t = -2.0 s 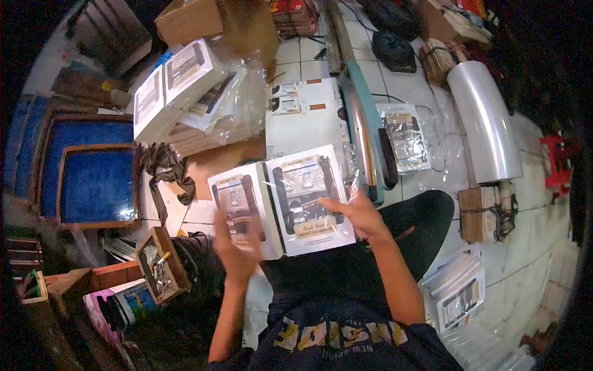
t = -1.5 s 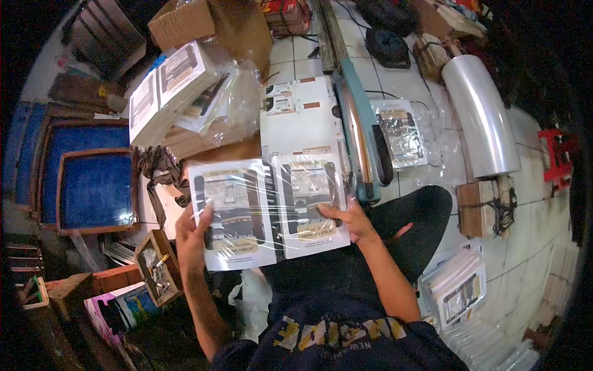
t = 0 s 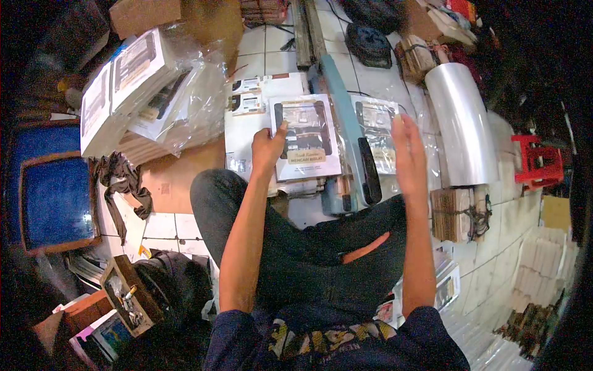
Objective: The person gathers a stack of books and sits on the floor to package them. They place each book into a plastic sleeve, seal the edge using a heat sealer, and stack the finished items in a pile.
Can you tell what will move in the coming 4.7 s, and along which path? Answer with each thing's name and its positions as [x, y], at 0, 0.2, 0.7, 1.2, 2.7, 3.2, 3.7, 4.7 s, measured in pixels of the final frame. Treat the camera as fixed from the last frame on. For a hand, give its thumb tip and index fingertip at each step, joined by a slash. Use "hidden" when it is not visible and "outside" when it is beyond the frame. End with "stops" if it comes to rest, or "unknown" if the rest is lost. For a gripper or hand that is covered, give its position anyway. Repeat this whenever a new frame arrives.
white paperback book in plastic: [306, 136] [306, 137] [302, 140] [292, 106] [449, 291] stops
white paperback book in plastic: [376, 132] [376, 132] [376, 132] [376, 132] [375, 135] [415, 172] [400, 229] [372, 233]
left hand: [286, 124]/[279, 136] [285, 121]/[278, 134] [287, 120]/[279, 128] [261, 108]/[269, 96] [282, 136]/[290, 133] [379, 226]/[391, 231] [386, 226]/[392, 222] [358, 227]/[351, 218]
right hand: [391, 125]/[405, 117] [353, 157]/[379, 138] [342, 169]/[364, 150] [364, 152]/[386, 131] [411, 171]/[414, 171] [452, 190]/[451, 189] [469, 275]/[484, 264] [415, 225]/[411, 226]

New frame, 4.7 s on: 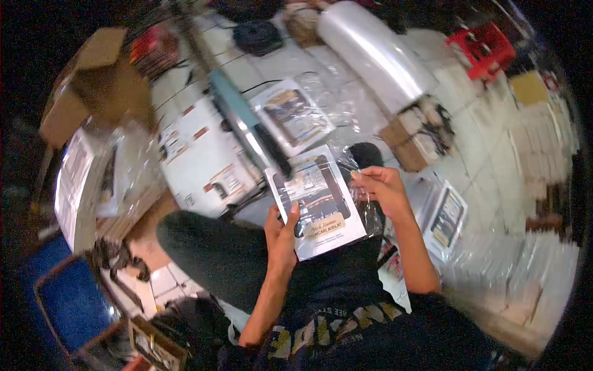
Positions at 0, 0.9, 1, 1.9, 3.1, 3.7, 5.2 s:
white paperback book in plastic: [317, 201] [225, 146] [226, 146] [203, 148] [450, 225] [442, 222] [442, 222]
left hand: [296, 202]/[292, 197] [207, 148]/[207, 148] [207, 148]/[207, 148] [188, 150]/[186, 150] [191, 127]/[182, 123] [187, 138]/[185, 140] [92, 273]/[87, 283]
right hand: [357, 172]/[355, 176] [255, 100]/[266, 97] [249, 117]/[265, 103] [263, 135]/[271, 117] [461, 233]/[463, 231] [290, 150]/[291, 107] [227, 275]/[222, 268]

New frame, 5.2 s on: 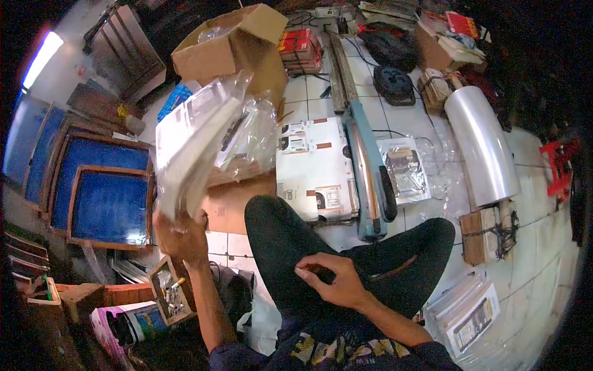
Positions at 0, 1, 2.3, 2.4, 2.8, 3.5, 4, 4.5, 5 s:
white paperback book in plastic: [183, 181] [257, 248] [339, 170] [340, 170] [341, 170] [340, 169] [342, 152] [498, 303] [483, 314]
white paperback book in plastic: [213, 119] [326, 238] [408, 160] stops
left hand: [184, 197]/[169, 201] [239, 243]/[240, 234] [323, 157]/[321, 164] [325, 157]/[321, 165] [322, 155]/[321, 166] [322, 155]/[320, 160] [306, 162]/[314, 149] [293, 153]/[309, 151] [300, 151]/[314, 153]
right hand: [305, 268]/[304, 261] [333, 244]/[332, 229] [413, 156]/[412, 155] [413, 156]/[412, 154] [375, 166]/[395, 149] [378, 181]/[392, 169] [369, 165]/[392, 138] [519, 303]/[514, 296] [504, 295]/[511, 296]

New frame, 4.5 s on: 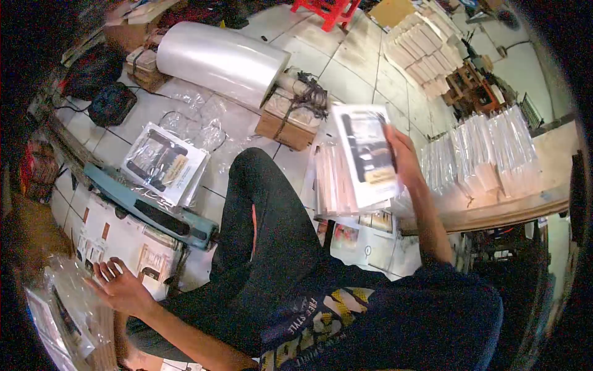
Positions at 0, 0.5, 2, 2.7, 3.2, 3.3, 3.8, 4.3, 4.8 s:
white paperback book in plastic: [367, 153] [361, 168] stops
white paperback book in plastic: [164, 162] [164, 162] [248, 208] [238, 227] [134, 225] [137, 225] [137, 227] [137, 228] [79, 254]
teal heat sealer arm with black handle: [139, 201] [139, 201] [139, 201] [139, 201] [139, 201] [139, 201] [119, 218] [126, 210] [124, 215]
left hand: [92, 283]/[96, 265] [92, 276]/[99, 262] [238, 230]/[235, 210] [208, 238]/[212, 234] [110, 239]/[118, 238] [111, 239]/[118, 240] [113, 240]/[121, 241] [114, 240]/[121, 242] [72, 297]/[69, 278]
right hand: [389, 128]/[376, 127] [365, 134]/[373, 127] [314, 172]/[308, 133] [258, 187]/[257, 188] [142, 184]/[141, 186] [143, 183]/[140, 184] [130, 216]/[136, 183] [150, 211]/[151, 189] [129, 188]/[135, 173]

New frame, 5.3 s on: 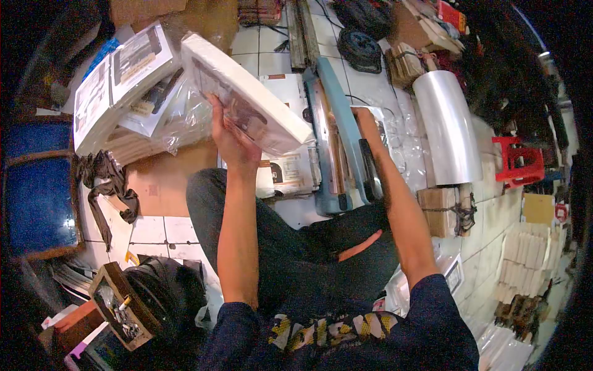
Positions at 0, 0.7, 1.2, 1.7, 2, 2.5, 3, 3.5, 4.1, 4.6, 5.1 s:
white paperback book in plastic: [246, 96] [278, 116] [491, 290] [449, 290] stops
white paperback book in plastic: hidden hidden hidden hidden hidden [185, 237] [210, 247] [214, 258] [305, 189] [306, 136] [305, 136]
white paperback book in plastic: hidden hidden hidden hidden hidden [224, 134] [276, 234] [293, 236] [377, 184] [372, 135] [369, 133]
left hand: [207, 97]/[228, 83] [272, 125]/[292, 105] [288, 109]/[275, 99] [171, 60]/[165, 33] [156, 95]/[145, 71] [208, 243]/[195, 229] [235, 252]/[220, 232] [187, 256]/[191, 248] [280, 166]/[274, 169] [285, 119]/[282, 126] [285, 113]/[280, 126]
right hand: [345, 117]/[343, 112] [360, 218]/[398, 156] [517, 256]/[513, 253] [473, 259]/[469, 262] [485, 262]/[476, 260] [321, 239]/[281, 237] [294, 221]/[290, 210] [315, 214]/[303, 209] [387, 177]/[386, 177] [383, 130]/[380, 128] [358, 149]/[381, 130]

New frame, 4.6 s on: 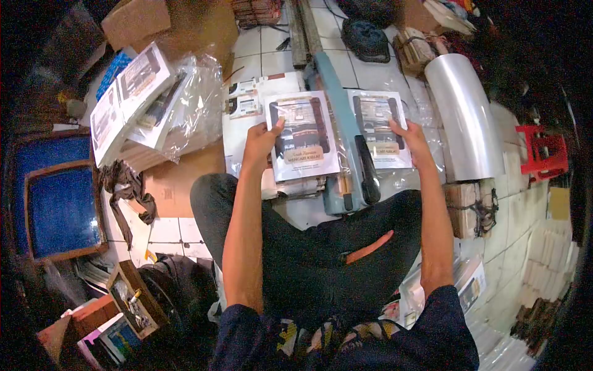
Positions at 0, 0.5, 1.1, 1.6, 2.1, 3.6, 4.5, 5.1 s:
white paperback book in plastic: [302, 135] [303, 135] [301, 135] [299, 112] [482, 279] [473, 293] stops
white paperback book in plastic: [380, 129] [377, 126] [377, 126] [377, 126] [377, 126] [410, 208] [395, 235] [298, 134]
left hand: [283, 119]/[282, 126] [281, 114]/[280, 126] [282, 116]/[279, 124] [252, 120]/[262, 105] [229, 108]/[247, 105] [392, 204]/[403, 212] [387, 229]/[389, 227] [281, 122]/[282, 132]
right hand: [390, 122]/[388, 121] [350, 147]/[377, 123] [349, 159]/[368, 141] [351, 162]/[385, 119] [511, 286]/[505, 276] [448, 252]/[450, 249] [457, 223]/[449, 221] [350, 108]/[347, 109]

